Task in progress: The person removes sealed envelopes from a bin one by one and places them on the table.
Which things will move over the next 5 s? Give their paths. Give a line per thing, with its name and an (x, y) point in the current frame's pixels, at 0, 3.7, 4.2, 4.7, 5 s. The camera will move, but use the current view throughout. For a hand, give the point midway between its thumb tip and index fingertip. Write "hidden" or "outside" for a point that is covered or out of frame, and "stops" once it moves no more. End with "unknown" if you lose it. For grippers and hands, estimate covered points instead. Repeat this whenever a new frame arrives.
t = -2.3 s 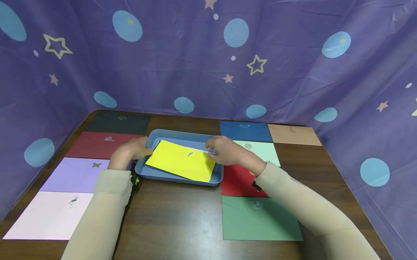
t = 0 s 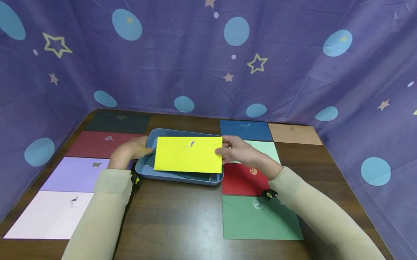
yellow envelope: (188, 155) hidden (305, 156) stops

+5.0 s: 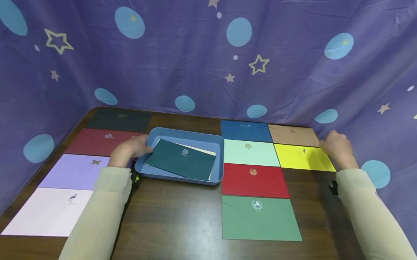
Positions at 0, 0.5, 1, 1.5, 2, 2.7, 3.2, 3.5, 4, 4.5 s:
dark teal envelope: (180, 160) (180, 160) (180, 160) (180, 160) (180, 159) (181, 157) (183, 155) (185, 155) (194, 151) (240, 145)
right hand: (322, 143) (259, 123) (215, 137) (198, 151) (200, 153) (201, 152) (203, 155) (205, 152) (216, 144) (264, 140)

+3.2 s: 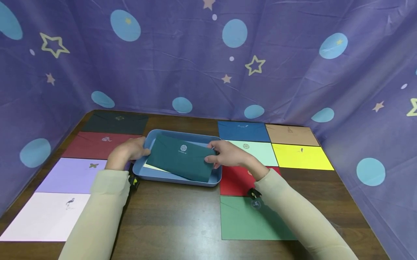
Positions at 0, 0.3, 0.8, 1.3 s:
dark teal envelope: (181, 157) (183, 157) (192, 152) (237, 145)
right hand: (201, 156) (203, 153) (213, 145) (261, 140)

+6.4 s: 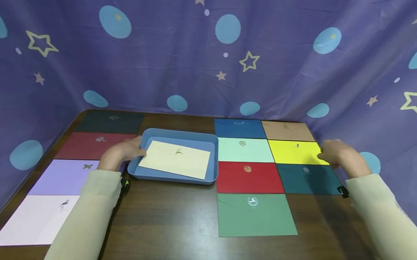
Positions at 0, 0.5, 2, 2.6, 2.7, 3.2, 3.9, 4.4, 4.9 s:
cream envelope: (175, 160) (175, 160) (175, 158) (178, 154) (178, 154) (185, 153) (240, 151) (292, 168) (320, 187)

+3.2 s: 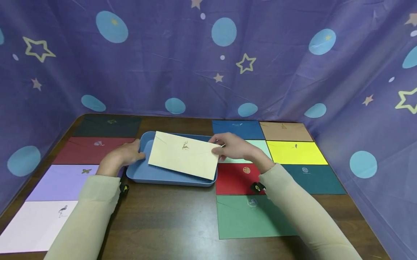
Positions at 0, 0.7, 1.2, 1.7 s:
cream envelope: (184, 155) (239, 152) (290, 168) (318, 187)
right hand: (205, 150) (262, 149) (312, 162) (333, 174)

